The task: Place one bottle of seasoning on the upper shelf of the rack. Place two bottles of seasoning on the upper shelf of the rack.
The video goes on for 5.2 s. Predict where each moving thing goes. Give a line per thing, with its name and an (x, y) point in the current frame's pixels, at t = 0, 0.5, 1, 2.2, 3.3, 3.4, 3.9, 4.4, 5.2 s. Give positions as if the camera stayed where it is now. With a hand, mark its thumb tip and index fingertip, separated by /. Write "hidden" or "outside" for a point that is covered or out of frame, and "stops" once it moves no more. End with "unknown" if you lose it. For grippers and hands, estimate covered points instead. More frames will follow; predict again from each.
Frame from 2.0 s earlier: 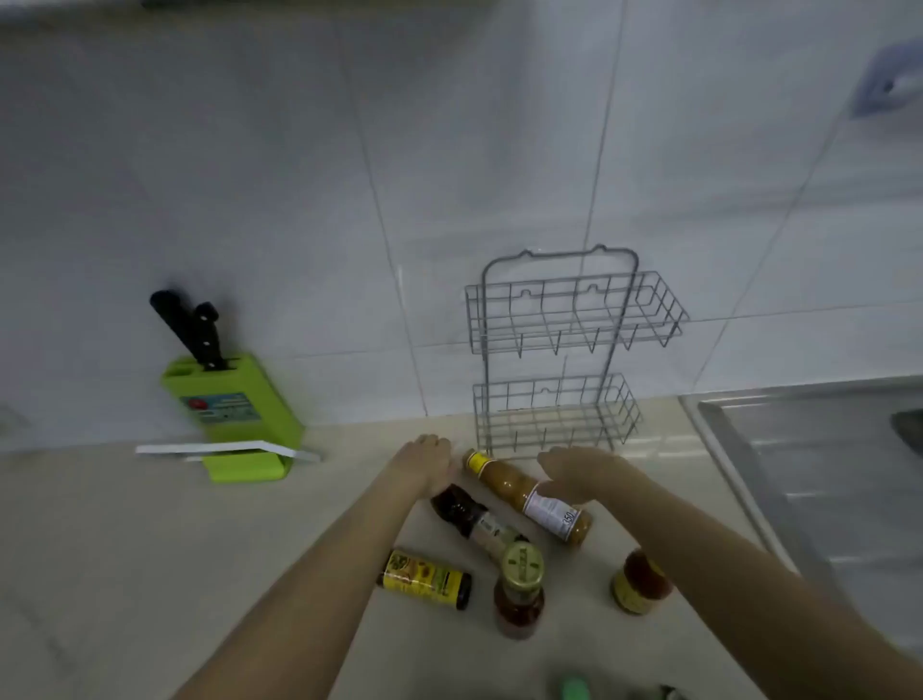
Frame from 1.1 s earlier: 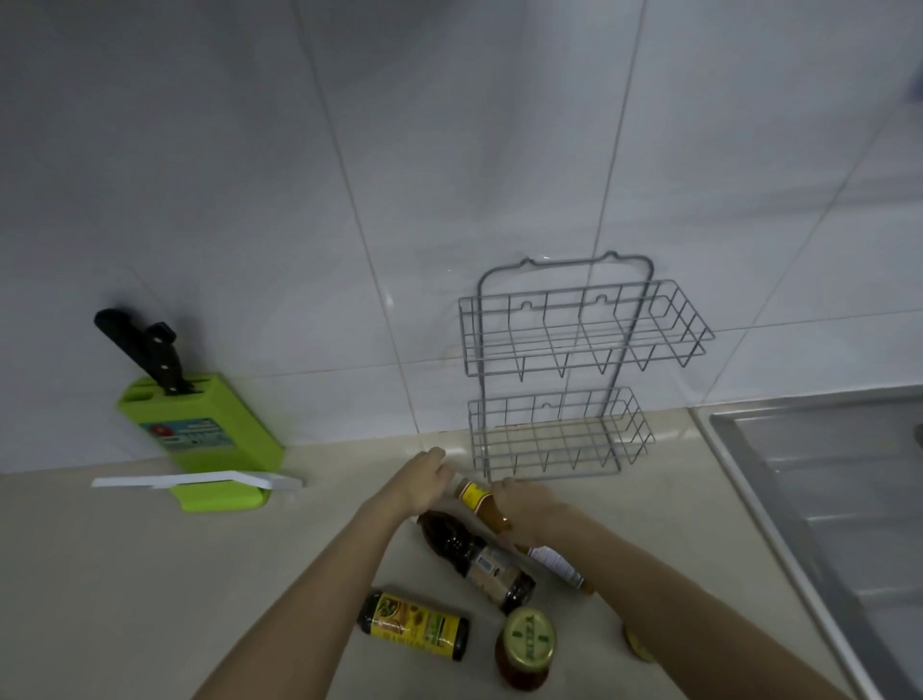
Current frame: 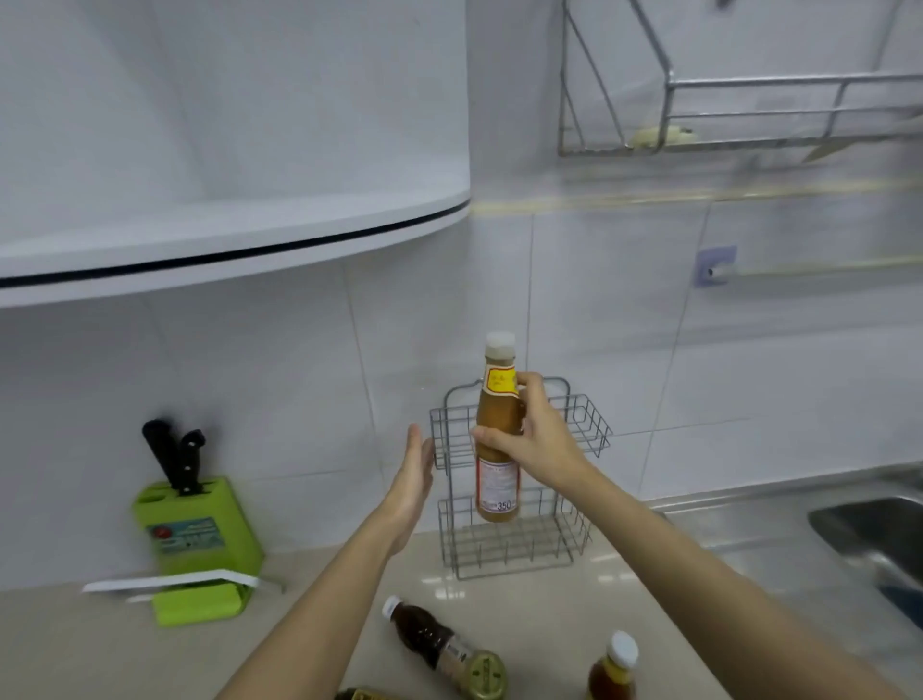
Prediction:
tall tan sauce bottle with yellow neck label: (499, 432) (462, 366) (452, 393) stops
Maggi sauce bottle with yellow cap: (361, 694) (361, 694) (361, 694) (361, 694) (361, 694) (361, 694) (361, 694) (361, 694) outside
left hand: (416, 422)/(434, 436) (412, 418)/(434, 428) (417, 418)/(440, 423) (421, 418)/(446, 419) (419, 420)/(449, 421) (419, 419)/(447, 423) (400, 455)/(413, 466) (400, 598)/(401, 630) (382, 669)/(334, 665)
right hand: (470, 433)/(502, 387) (436, 365)/(474, 334) (417, 398)/(453, 359) (432, 404)/(461, 375) (440, 413)/(459, 385) (446, 419)/(461, 389) (469, 486)/(470, 476) (456, 598)/(460, 597) (432, 673)/(435, 622)

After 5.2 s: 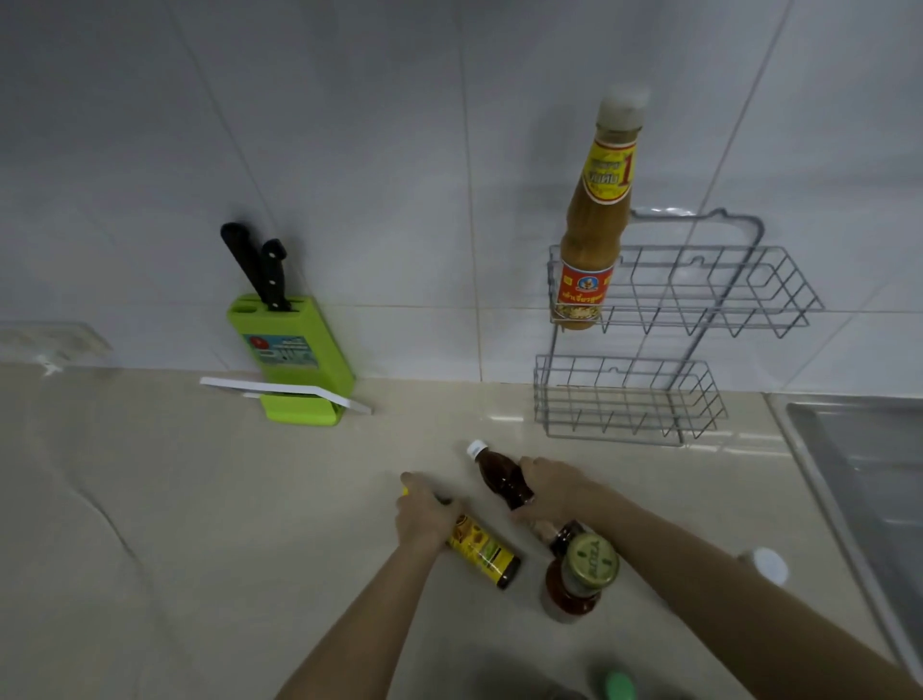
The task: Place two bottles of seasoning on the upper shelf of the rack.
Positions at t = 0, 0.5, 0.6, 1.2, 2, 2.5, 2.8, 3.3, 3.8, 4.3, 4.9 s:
Maggi sauce bottle with yellow cap: (464, 534) (452, 459) (474, 428) (672, 252) (698, 197) (664, 282) (664, 262) (662, 258) stops
brown fish sauce bottle with white cap: (521, 495) (545, 456) (559, 436) (770, 343) (712, 226) (708, 245) (705, 245) stops
left hand: (466, 503)/(420, 487) (457, 435)/(444, 420) (477, 405)/(464, 388) (713, 215)/(650, 69) (718, 182)/(743, 48) (694, 188)/(701, 144) (681, 170)/(690, 155) (669, 181)/(680, 168) (682, 177)/(672, 167) (689, 176)/(686, 168) (699, 162)/(682, 173)
right hand: (515, 518)/(520, 472) (541, 480)/(538, 438) (549, 462)/(547, 417) (729, 293)/(714, 293) (713, 224)/(719, 183) (704, 201)/(701, 197) (700, 187)/(730, 183) (719, 183)/(729, 163) (720, 180)/(724, 152) (715, 202)/(728, 178) (717, 201)/(734, 183)

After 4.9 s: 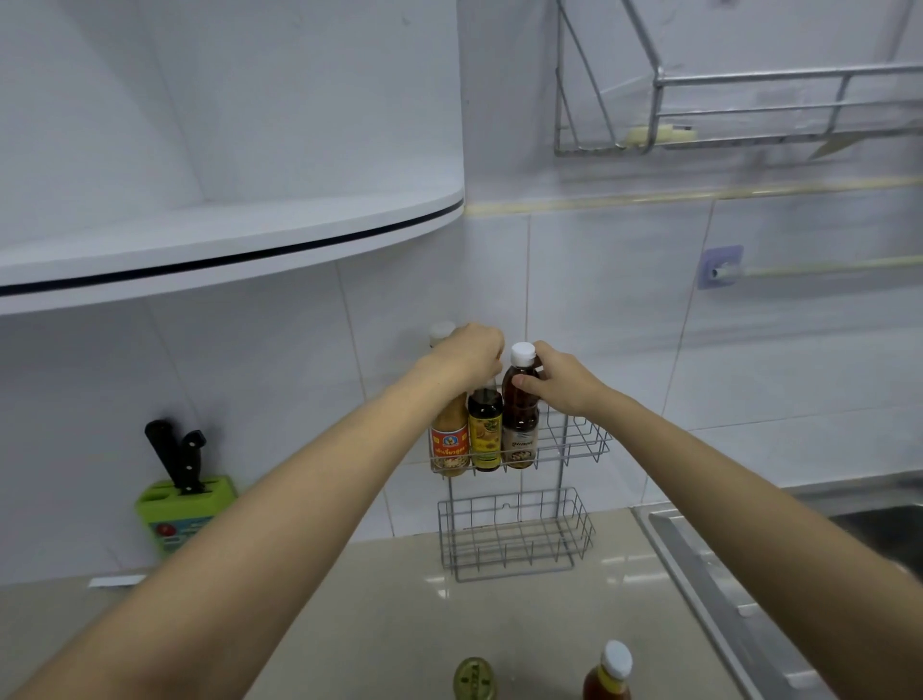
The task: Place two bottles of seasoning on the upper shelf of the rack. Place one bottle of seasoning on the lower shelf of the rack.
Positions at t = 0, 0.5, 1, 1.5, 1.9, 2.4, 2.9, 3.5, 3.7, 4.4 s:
red sauce bottle with gold cap: (475, 683) (475, 683) (475, 683) (475, 683) (475, 683) (475, 683) (475, 683) outside (485, 699) (473, 660)
left hand: (495, 360)/(488, 366) (492, 355)/(482, 363) (504, 370)/(482, 368) (493, 373)/(482, 375) (491, 375)/(483, 377) (483, 346)/(480, 337) (464, 542)/(469, 547) outside/(492, 657) (481, 698)/(480, 664) (409, 582)/(419, 600)
right hand: (515, 379)/(527, 366) (515, 379)/(525, 366) (511, 377)/(525, 366) (512, 369)/(524, 367) (514, 373)/(521, 369) (524, 376)/(548, 349) (520, 574)/(518, 575) outside outside/(469, 693) outside/(449, 662)

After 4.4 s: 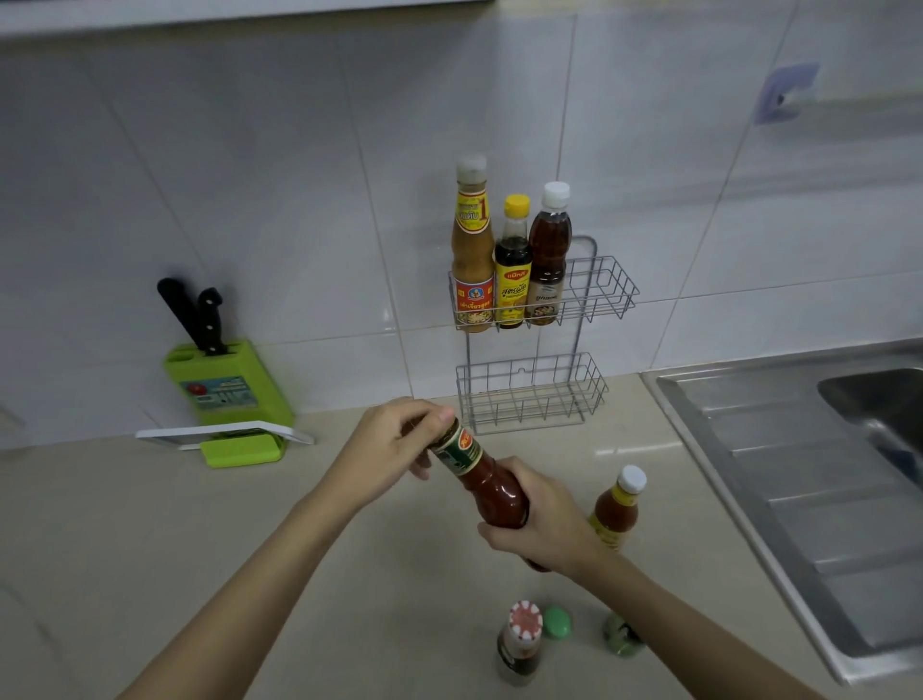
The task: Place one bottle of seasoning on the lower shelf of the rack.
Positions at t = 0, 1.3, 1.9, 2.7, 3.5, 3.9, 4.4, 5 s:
red sauce bottle with gold cap: (495, 491) (498, 475) (489, 467) (475, 428) (473, 374) (470, 374) (483, 370) (474, 365)
left hand: (450, 408)/(458, 426) (455, 377)/(444, 415) (448, 379)/(435, 415) (469, 364)/(451, 363) (475, 365)/(454, 347) (477, 363)/(455, 347) (483, 341)/(475, 326) (481, 335)/(470, 317)
right hand: (479, 530)/(485, 479) (481, 518)/(485, 473) (479, 504)/(489, 458) (476, 460)/(473, 415) (495, 415)/(484, 368) (484, 412)/(463, 376) (507, 397)/(487, 336) (491, 391)/(482, 334)

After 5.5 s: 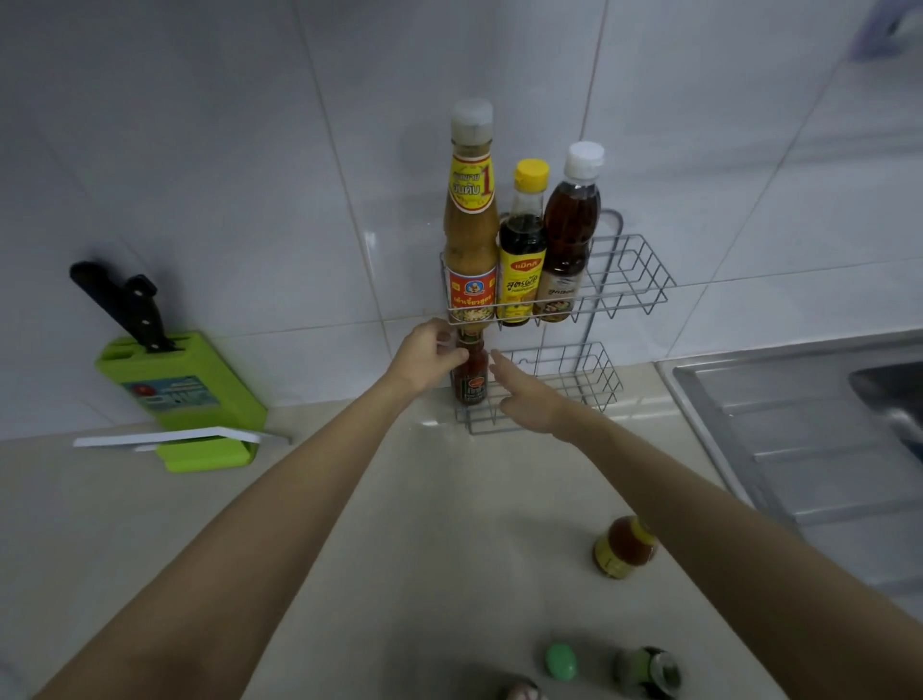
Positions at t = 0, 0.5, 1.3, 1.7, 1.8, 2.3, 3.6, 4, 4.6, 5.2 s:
dark sauce bottle with red-and-white cap: (522, 691) (522, 691) (519, 698) (510, 651) (511, 642) (510, 603) (534, 605) (560, 652) (537, 611) (530, 517)
left hand: (466, 352)/(455, 331) (491, 424)/(493, 424) outside (519, 639)/(523, 618) (514, 623)/(516, 605) (492, 521)/(491, 524) (523, 467)/(505, 512) (546, 494)/(508, 525) (532, 468)/(490, 496) (512, 413)/(510, 429)
right hand: (506, 405)/(492, 351) (562, 479)/(532, 443) outside/(521, 687) (513, 685)/(497, 637) (513, 673)/(496, 619) (515, 640)/(510, 587) (549, 626)/(492, 631) (562, 644)/outside (539, 608)/(487, 659) (540, 534)/(515, 530)

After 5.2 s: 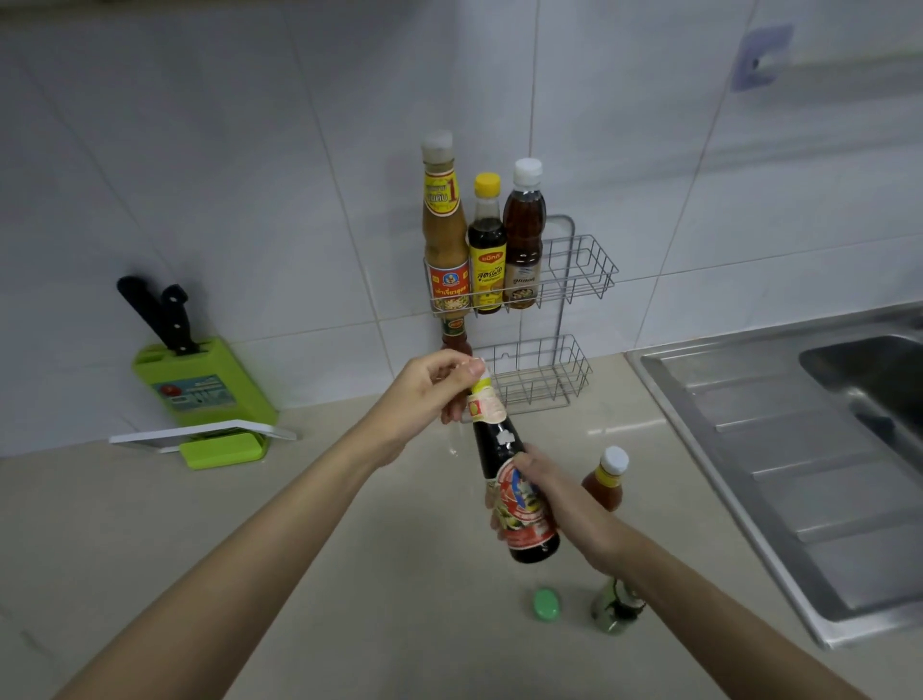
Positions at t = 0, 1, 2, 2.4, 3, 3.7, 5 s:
dark sauce bottle with red-and-white cap: (506, 463) (485, 349) (491, 352) (491, 355) (493, 352) stops
left hand: (481, 365)/(483, 383) (499, 345)/(489, 330) (497, 327)/(490, 330) (497, 328)/(492, 338) (501, 334)/(495, 326) (501, 313)/(498, 312) (477, 329)/(489, 340)
right hand: (508, 460)/(492, 467) (515, 382)/(489, 344) (512, 375)/(483, 331) (510, 376)/(489, 332) (518, 389)/(501, 334) (513, 386)/(497, 322) (516, 380)/(495, 324)

